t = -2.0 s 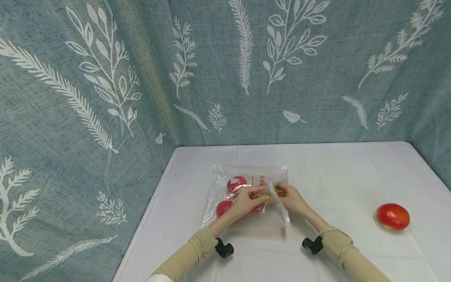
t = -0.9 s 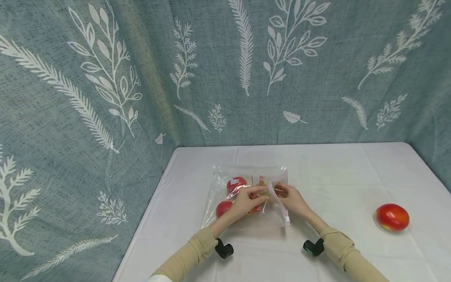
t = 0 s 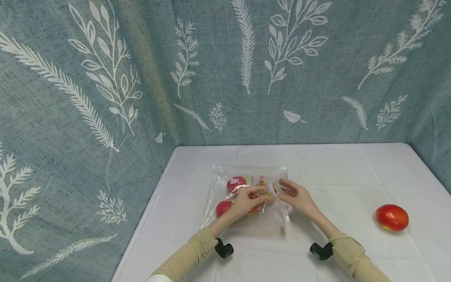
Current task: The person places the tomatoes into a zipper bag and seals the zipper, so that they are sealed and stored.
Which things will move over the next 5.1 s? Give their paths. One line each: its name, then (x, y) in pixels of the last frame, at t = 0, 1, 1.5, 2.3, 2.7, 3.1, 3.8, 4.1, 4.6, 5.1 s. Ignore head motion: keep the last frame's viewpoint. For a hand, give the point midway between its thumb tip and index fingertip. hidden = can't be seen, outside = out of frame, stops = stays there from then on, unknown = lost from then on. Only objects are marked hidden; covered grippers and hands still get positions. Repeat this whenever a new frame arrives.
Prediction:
right hand: (269, 186) (279, 182) (286, 181) (306, 176) (323, 171) (340, 168) (374, 172) (385, 178) (385, 190) (381, 203)

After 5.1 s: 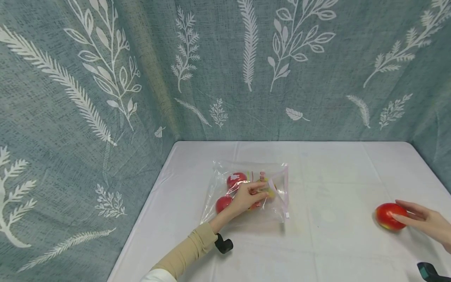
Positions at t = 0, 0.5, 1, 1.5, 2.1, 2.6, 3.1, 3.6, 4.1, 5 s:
red and yellow tomato: (392, 216) (391, 216) (391, 216) (392, 211) (386, 203) (378, 199) (367, 194) (354, 191) (340, 190) (324, 190)

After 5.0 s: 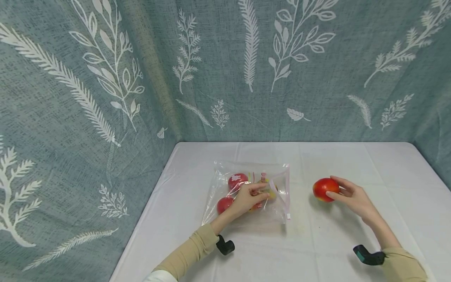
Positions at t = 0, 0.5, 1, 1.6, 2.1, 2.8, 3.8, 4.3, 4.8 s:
red and yellow tomato: (326, 190) (315, 191) (308, 193) (298, 192) (292, 194) (286, 197) (280, 198) (276, 198) (274, 199)
right hand: (317, 182) (306, 183) (298, 185) (289, 185) (282, 187) (277, 190) (271, 192) (265, 193) (263, 192)

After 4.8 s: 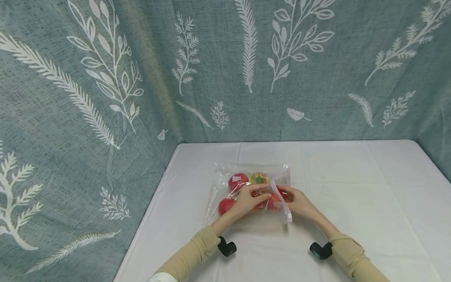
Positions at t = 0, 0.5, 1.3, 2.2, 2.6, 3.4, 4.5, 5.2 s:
clear plastic zipper bag: (249, 194) (249, 194) (250, 194) (250, 195) (251, 197) (250, 197) (249, 196) (259, 181)
red and yellow tomato: (275, 200) (275, 200) (275, 199) (274, 201) (274, 201) (274, 201) (274, 201) (279, 186)
left hand: (261, 189) (261, 189) (261, 189) (263, 189) (265, 190) (287, 225) (278, 215) (261, 191)
right hand: (265, 192) (264, 192) (265, 191) (272, 191) (280, 187) (285, 165) (276, 166) (289, 159)

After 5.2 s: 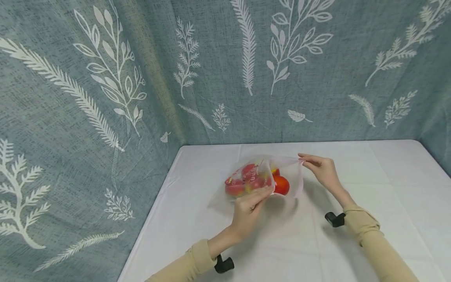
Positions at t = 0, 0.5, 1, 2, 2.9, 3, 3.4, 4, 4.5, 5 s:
clear plastic zipper bag: (259, 182) (277, 164) (291, 178) (291, 180) (293, 182) stops
red and yellow tomato: (279, 186) (288, 167) (302, 179) (296, 182) (295, 184) (295, 185) (296, 186) stops
left hand: (261, 191) (236, 154) (235, 144) (236, 149) (239, 150) (240, 150) (239, 153) (241, 154) (241, 153) (230, 153)
right hand: (289, 160) (309, 146) (331, 152) (325, 135) (240, 144) (240, 146) (239, 152) (242, 153) (246, 155) (261, 156)

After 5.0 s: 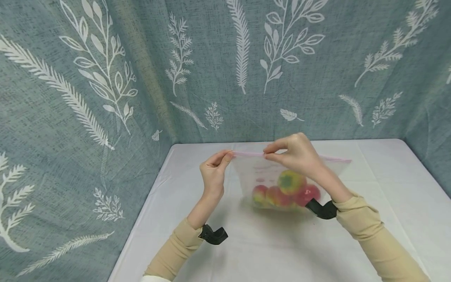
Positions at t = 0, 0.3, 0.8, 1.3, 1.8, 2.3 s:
clear plastic zipper bag: (286, 182) (283, 182) (283, 182) (280, 182) (279, 178) (278, 176)
red and yellow tomato: (292, 183) (288, 183) (290, 184) (285, 183) (285, 178) (283, 176)
left hand: (224, 151) (218, 152) (219, 150) (215, 151) (229, 167) (239, 178)
right hand: (255, 155) (272, 156) (298, 159) (316, 158) (301, 181) (296, 187)

